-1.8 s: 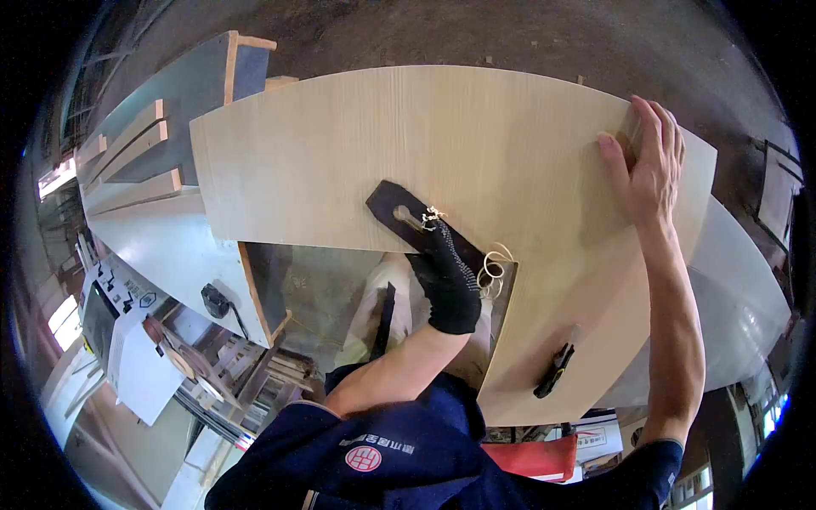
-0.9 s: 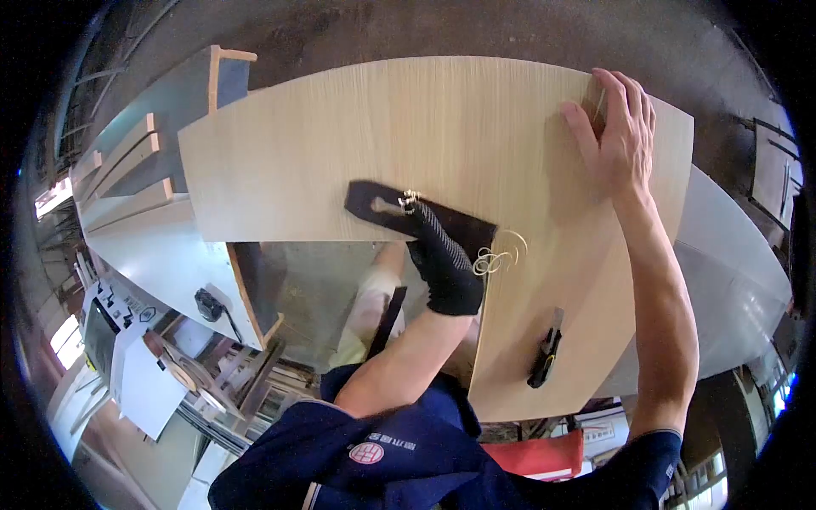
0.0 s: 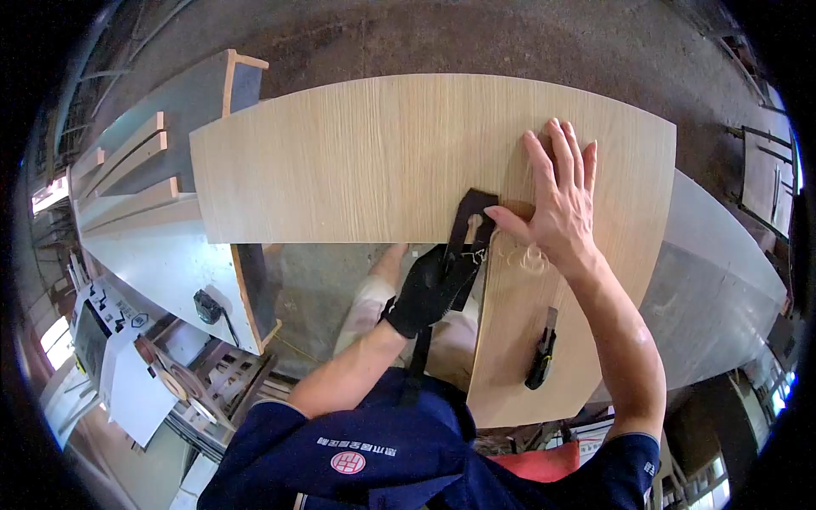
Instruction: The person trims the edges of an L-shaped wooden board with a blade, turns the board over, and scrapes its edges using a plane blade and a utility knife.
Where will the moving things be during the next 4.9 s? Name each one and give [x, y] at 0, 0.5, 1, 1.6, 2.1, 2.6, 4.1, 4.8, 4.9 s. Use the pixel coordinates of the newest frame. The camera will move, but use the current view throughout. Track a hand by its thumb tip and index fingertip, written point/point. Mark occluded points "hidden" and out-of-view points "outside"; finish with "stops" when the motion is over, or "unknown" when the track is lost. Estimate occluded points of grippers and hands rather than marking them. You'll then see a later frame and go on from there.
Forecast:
dark slotted plane blade: [467, 249] [474, 233] [518, 243] [524, 254] [481, 243] [475, 236] [466, 255] stops
black and yellow utility knife: [542, 353] [542, 353] [542, 353] [542, 353] [542, 353] [542, 353] [649, 339] [656, 337] [656, 337]
left hand: [468, 262]/[470, 264] [457, 258]/[458, 274] [513, 275]/[495, 259] [500, 292]/[482, 280] [448, 278]/[455, 272] [453, 280]/[452, 279] [464, 272]/[464, 276] [491, 246]/[487, 264] [487, 248]/[481, 265]
right hand: [494, 208]/[530, 135] [515, 221]/[489, 184] [521, 206]/[504, 178] [534, 194]/[542, 184] [487, 187]/[511, 186] [492, 198]/[491, 178] [651, 333]/[659, 334] [620, 314]/[643, 303] [620, 314]/[642, 304]

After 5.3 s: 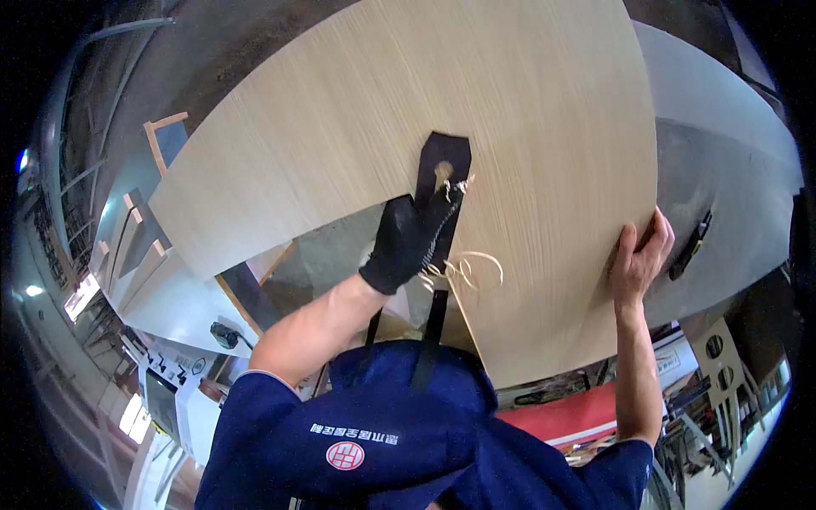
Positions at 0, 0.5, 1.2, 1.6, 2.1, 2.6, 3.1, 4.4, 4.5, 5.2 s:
dark slotted plane blade: [439, 201] [452, 236] [430, 267] [445, 273] [461, 284] [467, 309] [465, 337] [481, 354] [479, 361] [586, 269]
left hand: [448, 197]/[446, 216] [466, 231]/[459, 217] [443, 274]/[442, 275] [464, 278]/[451, 275] [485, 285]/[479, 274] [491, 307]/[487, 302] [489, 337]/[484, 329] [494, 357]/[489, 350] [490, 370]/[485, 362] [613, 294]/[596, 288]
right hand: [629, 226]/[656, 209] [630, 224]/[657, 208] [628, 262]/[660, 239] [606, 314]/[638, 300] [602, 315]/[636, 302] [605, 311]/[638, 301] [605, 310]/[638, 301] [605, 314]/[637, 304] [607, 317]/[638, 306] [616, 321]/[645, 325]

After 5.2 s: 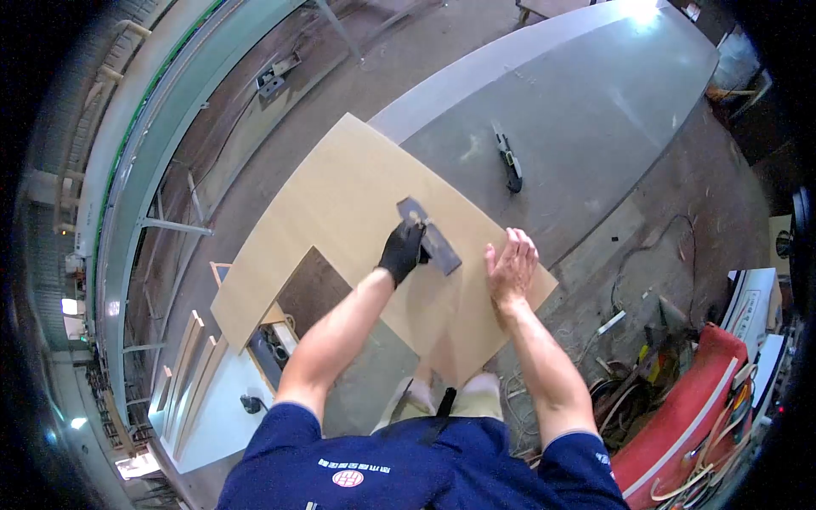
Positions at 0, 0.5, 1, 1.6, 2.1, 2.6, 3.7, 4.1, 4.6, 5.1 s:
dark slotted plane blade: [428, 235] [472, 154] [473, 162] stops
black and yellow utility knife: [509, 161] [509, 161] [511, 170] [372, 280] [384, 323] [395, 364] [441, 416] [453, 421] [447, 407] [409, 375]
left hand: [422, 220]/[427, 233] [490, 156]/[473, 149] [515, 186]/[513, 186] [408, 311]/[379, 275] unknown
right hand: [489, 249]/[512, 229] [488, 249]/[508, 229] [484, 252]/[504, 232] [416, 307]/[417, 284] unknown

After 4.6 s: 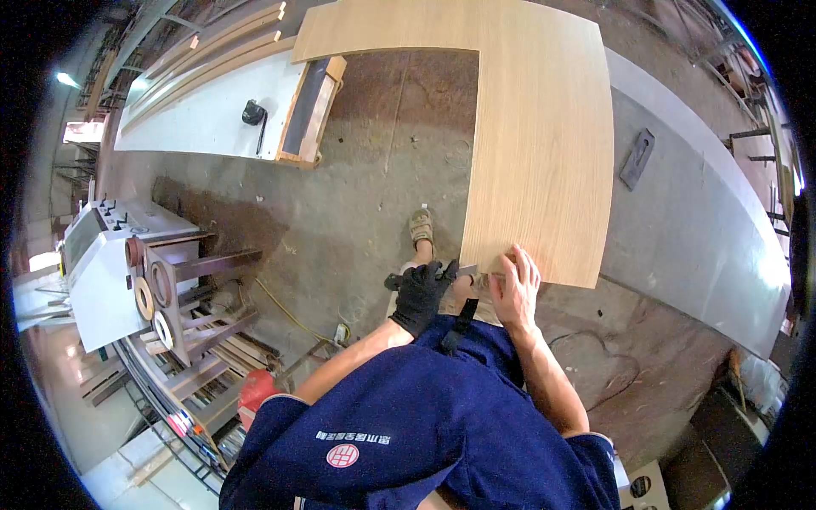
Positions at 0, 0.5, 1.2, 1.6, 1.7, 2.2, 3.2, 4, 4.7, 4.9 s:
black and yellow utility knife: [427, 275] [435, 218] [439, 187] [448, 95] [448, 92] [435, 151] [443, 120] [448, 78] [439, 70] [445, 73]
left hand: [438, 284]/[452, 262] [446, 225]/[460, 206] [451, 187]/[463, 170] [460, 101]/[471, 86] [460, 98]/[471, 84] [448, 160]/[463, 143] [458, 130]/[468, 112] [467, 78]/[470, 65] [455, 67]/[454, 53] [456, 70]/[458, 54]
right hand: [494, 279]/[504, 255] [497, 277]/[505, 256] [509, 260]/[518, 239] [513, 192]/[524, 171] [514, 168]/[526, 146] [489, 163]/[484, 142] [489, 139]/[492, 112] [492, 81]/[493, 58] [474, 65]/[473, 41] [479, 66]/[474, 42]

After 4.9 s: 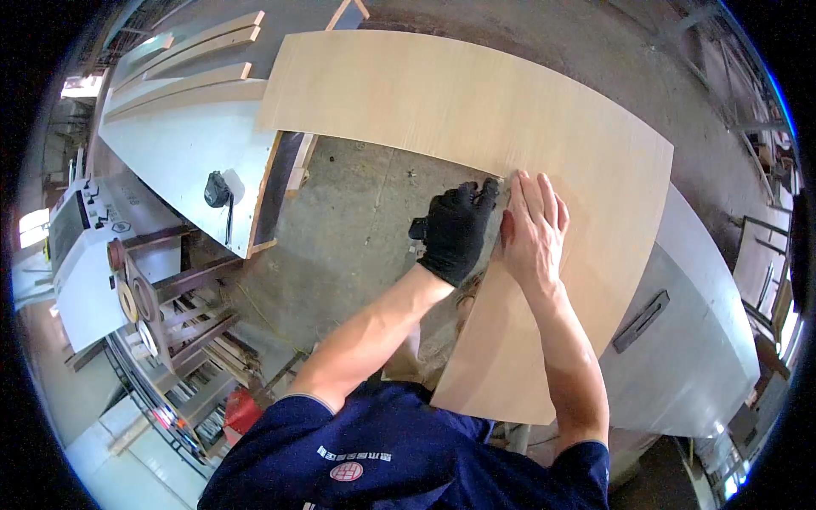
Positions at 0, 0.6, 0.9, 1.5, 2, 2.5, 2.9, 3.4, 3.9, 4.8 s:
L-shaped wooden board: [535, 159] [535, 159] [535, 159] [535, 159] [535, 159] [559, 175] [620, 245] [634, 265] [632, 254] [632, 254]
black and yellow utility knife: [458, 209] [356, 188] [289, 176] [253, 169] [273, 196] [321, 164] [411, 185] [425, 210] [404, 161] [396, 156]
left hand: [475, 205]/[483, 181] [373, 171]/[371, 152] [301, 157]/[296, 140] [255, 147]/[250, 138] [269, 164]/[273, 167] [305, 118]/[310, 130] [405, 133]/[407, 147] [431, 196]/[437, 199] [412, 151]/[413, 129] [402, 150]/[401, 127]
right hand: [507, 214]/[511, 176] [401, 169]/[390, 133] [316, 149]/[302, 120] [266, 138]/[252, 116] [457, 179]/[466, 143] [537, 346]/[569, 327] [562, 380]/[591, 370] [608, 312]/[635, 298] [615, 214]/[640, 194] [621, 215]/[639, 194]

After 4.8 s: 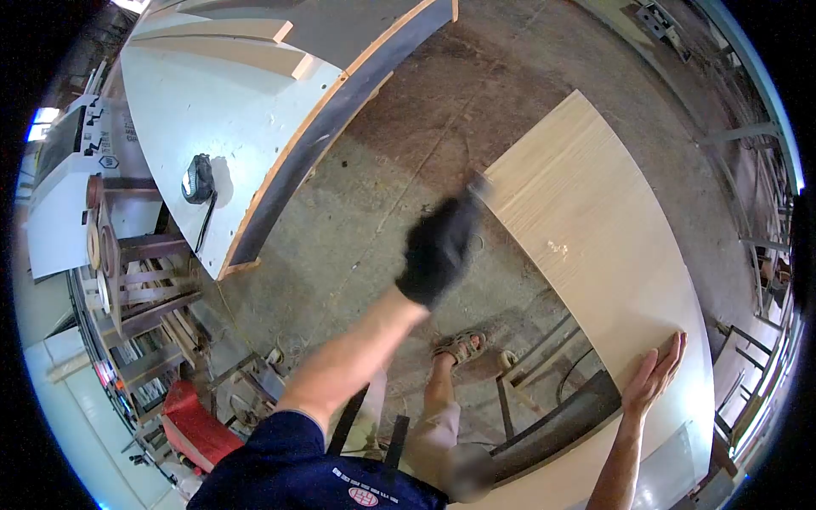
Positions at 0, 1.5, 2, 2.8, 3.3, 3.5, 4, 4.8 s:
L-shaped wooden board: [646, 376] [646, 376] [640, 387] [637, 376] [637, 376] [637, 376] [637, 376] [617, 365]
black and yellow utility knife: [453, 223] [414, 193] [440, 202] [407, 217] [560, 378] [502, 290] [499, 283] [490, 296]
left hand: [462, 218]/[472, 187] [444, 207]/[456, 172] [453, 205]/[456, 169] [425, 216]/[421, 185] [573, 366]/[597, 346] [520, 293]/[540, 265] [526, 304]/[549, 276] [508, 298]/[517, 265]

